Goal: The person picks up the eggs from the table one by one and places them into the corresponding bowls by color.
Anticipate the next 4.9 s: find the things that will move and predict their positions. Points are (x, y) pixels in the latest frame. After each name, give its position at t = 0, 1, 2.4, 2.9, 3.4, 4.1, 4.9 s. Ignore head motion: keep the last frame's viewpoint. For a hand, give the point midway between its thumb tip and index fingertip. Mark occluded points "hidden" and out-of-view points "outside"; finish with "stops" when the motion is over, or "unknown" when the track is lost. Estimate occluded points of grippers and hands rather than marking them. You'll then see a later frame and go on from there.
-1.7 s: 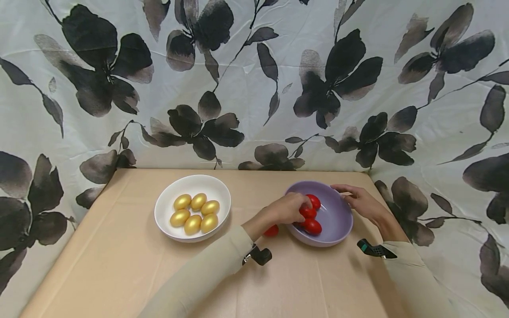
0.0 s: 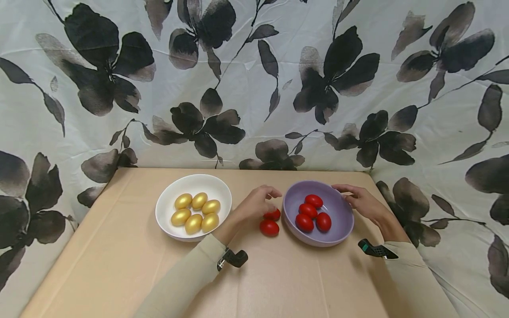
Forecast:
red egg: (272, 215) (273, 211) (272, 205) (273, 201) (275, 197) (279, 189) (289, 189)
left hand: (277, 203) (275, 205) (274, 205) (275, 203) (277, 198) (280, 191) (291, 190)

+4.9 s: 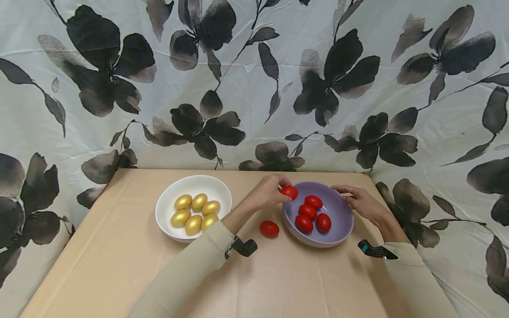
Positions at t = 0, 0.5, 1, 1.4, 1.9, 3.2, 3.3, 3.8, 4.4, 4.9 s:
red egg: (289, 193) (296, 196) (299, 205) (300, 215) stops
red egg: (269, 229) (269, 229) (269, 229) (269, 229) (269, 229) (272, 224) (272, 224) (272, 222) (272, 218) (272, 215)
left hand: (290, 193) (298, 198) (303, 205) (303, 209) (288, 203) (275, 221) (274, 222) (274, 224) (273, 221) (273, 218)

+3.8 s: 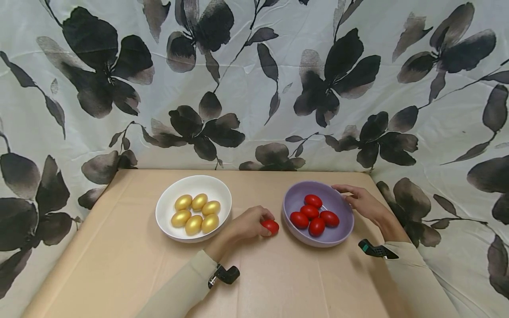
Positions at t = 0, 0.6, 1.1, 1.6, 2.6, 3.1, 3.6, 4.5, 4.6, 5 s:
red egg: (270, 227) (270, 223) (269, 221) (271, 218) (279, 206) (289, 205) (296, 205) (303, 210) (304, 211) (305, 219)
left hand: (272, 229) (272, 226) (271, 223) (272, 220) (281, 208) (292, 206) (300, 207) (307, 212) (307, 214) (306, 219)

